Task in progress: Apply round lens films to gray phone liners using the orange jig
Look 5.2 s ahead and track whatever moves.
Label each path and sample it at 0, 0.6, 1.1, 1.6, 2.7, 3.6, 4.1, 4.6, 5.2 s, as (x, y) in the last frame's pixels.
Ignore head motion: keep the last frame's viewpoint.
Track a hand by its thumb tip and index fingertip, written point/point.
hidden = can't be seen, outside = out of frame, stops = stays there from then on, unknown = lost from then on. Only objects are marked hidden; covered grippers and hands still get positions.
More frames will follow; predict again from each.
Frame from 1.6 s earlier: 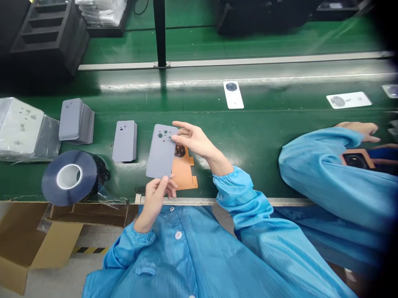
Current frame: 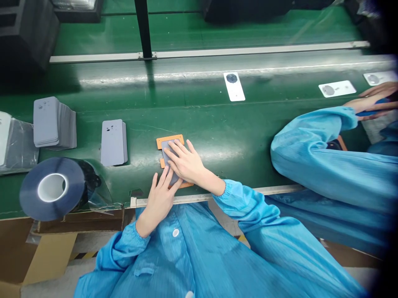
round black lens film: hidden hidden (153, 151) (162, 106) (178, 85) (189, 83) stops
gray and white phone back panel: (172, 160) (174, 161) (155, 165) (165, 118) (179, 94) (191, 92) stops
round black lens film: hidden hidden hidden hidden hidden (112, 185) (108, 186) (81, 190) (167, 153)
left hand: (169, 190)/(182, 177) (174, 187)/(173, 174) (150, 171)/(147, 162) (112, 193)/(110, 184) (134, 198)/(135, 189) (114, 190)/(109, 181) (109, 192)/(110, 184) (75, 195)/(83, 194) (153, 172)/(152, 165)
right hand: (169, 161)/(164, 150) (179, 162)/(178, 151) (168, 178)/(163, 166) (168, 129)/(169, 125) (169, 112)/(173, 106) (123, 190)/(120, 190) (115, 192)/(109, 190) (113, 186)/(111, 181) (170, 151)/(168, 148)

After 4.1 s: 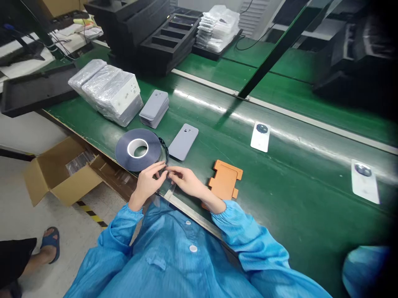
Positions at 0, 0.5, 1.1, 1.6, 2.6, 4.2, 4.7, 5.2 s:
round black lens film: (165, 166) (153, 157) (232, 176) (231, 175) (231, 175) (228, 174) stops
gray and white phone back panel: (183, 142) (183, 142) (183, 142) (183, 142) (183, 142) (183, 142) (202, 160) (241, 179)
left hand: (164, 172)/(167, 166) (149, 157)/(150, 160) (215, 183)/(214, 176) (221, 172)/(218, 169) (222, 173)/(219, 170) (181, 153)/(189, 162) (204, 186)/(204, 189) (217, 212)/(214, 214)
right hand: (169, 175)/(163, 170) (170, 170)/(167, 165) (236, 176)/(232, 172) (238, 176)/(233, 172) (238, 176)/(235, 173) (235, 164)/(233, 167) unknown

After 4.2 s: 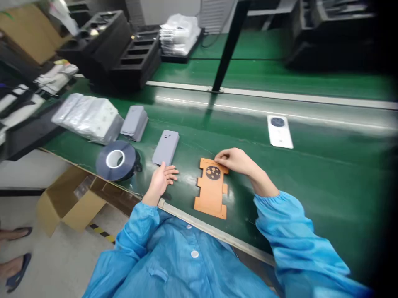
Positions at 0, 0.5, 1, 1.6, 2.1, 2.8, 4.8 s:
round black lens film: (213, 172) (213, 172) (213, 172) hidden hidden hidden (219, 114)
gray and white phone back panel: (165, 147) (173, 166) (220, 175) (217, 186) (214, 186) (213, 181) (218, 122)
left hand: (164, 161)/(173, 168) (174, 192)/(182, 193) (203, 212)/(202, 214) (204, 218)/(207, 213) (198, 212)/(210, 205) (199, 211)/(211, 204) (132, 192)/(130, 188)

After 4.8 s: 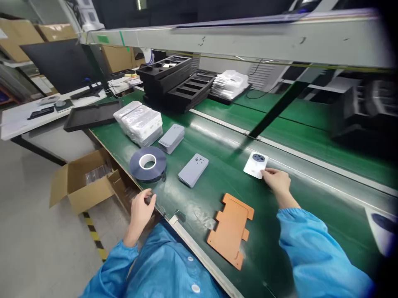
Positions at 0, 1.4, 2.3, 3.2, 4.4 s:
round black lens film: (259, 158) (343, 200) stops
gray and white phone back panel: (256, 165) (343, 207) stops
round black lens film: hidden (178, 188) (203, 202) (239, 211) (240, 212)
left hand: (153, 195)/(152, 191) (173, 192)/(172, 187) (198, 196)/(196, 196) (228, 206)/(225, 204) (227, 205)/(223, 202)
right hand: (261, 171)/(261, 171) (177, 195)/(176, 194) (207, 200)/(203, 197) (245, 216)/(240, 209) (249, 219)/(248, 214)

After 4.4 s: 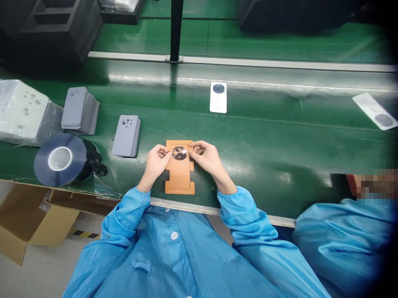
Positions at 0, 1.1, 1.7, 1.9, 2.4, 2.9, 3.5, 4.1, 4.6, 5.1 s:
gray and white phone back panel: (125, 135) (125, 135) (125, 135) (125, 135) (134, 147) (175, 160) (179, 168) (178, 165) (177, 164) (177, 168)
left hand: (170, 153)/(167, 153) (128, 156)/(136, 158) (131, 157)/(138, 160) (130, 153)/(137, 159) (141, 164)/(148, 169) (183, 195)/(185, 203) (175, 194)/(184, 182) (176, 193)/(183, 182) (176, 193)/(183, 182) (174, 187)/(174, 174)
right hand: (190, 153)/(190, 148) (176, 144)/(177, 144) (178, 147)/(178, 144) (178, 147)/(178, 144) (161, 138)/(163, 132) (173, 147)/(170, 133) (184, 157)/(178, 147) (177, 166)/(174, 155) (177, 166)/(172, 156) (186, 170)/(188, 161)

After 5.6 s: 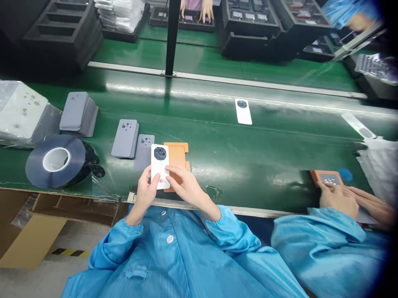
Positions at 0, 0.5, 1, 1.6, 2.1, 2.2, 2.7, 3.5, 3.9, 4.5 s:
round black lens film: (160, 153) (170, 115) (189, 100) (202, 100) stops
gray and white phone back panel: (160, 166) (171, 128) (190, 107) (203, 108) stops
round black lens film: hidden hidden hidden hidden (114, 179) (106, 178) (146, 168) (176, 153) stops
left hand: (160, 173)/(157, 166) (129, 172)/(129, 167) (99, 190)/(100, 187) (130, 190)/(133, 189) (112, 182)/(116, 179) (102, 181)/(106, 180) (138, 169)/(141, 167) (169, 155)/(165, 154) stops
right hand: (169, 176)/(164, 169) (174, 138)/(174, 131) (190, 112)/(191, 110) (122, 181)/(126, 184) (123, 178)/(124, 180) (124, 177)/(125, 179) (147, 163)/(148, 159) (182, 149)/(179, 148) (183, 149)/(179, 148) (186, 147)/(186, 146)

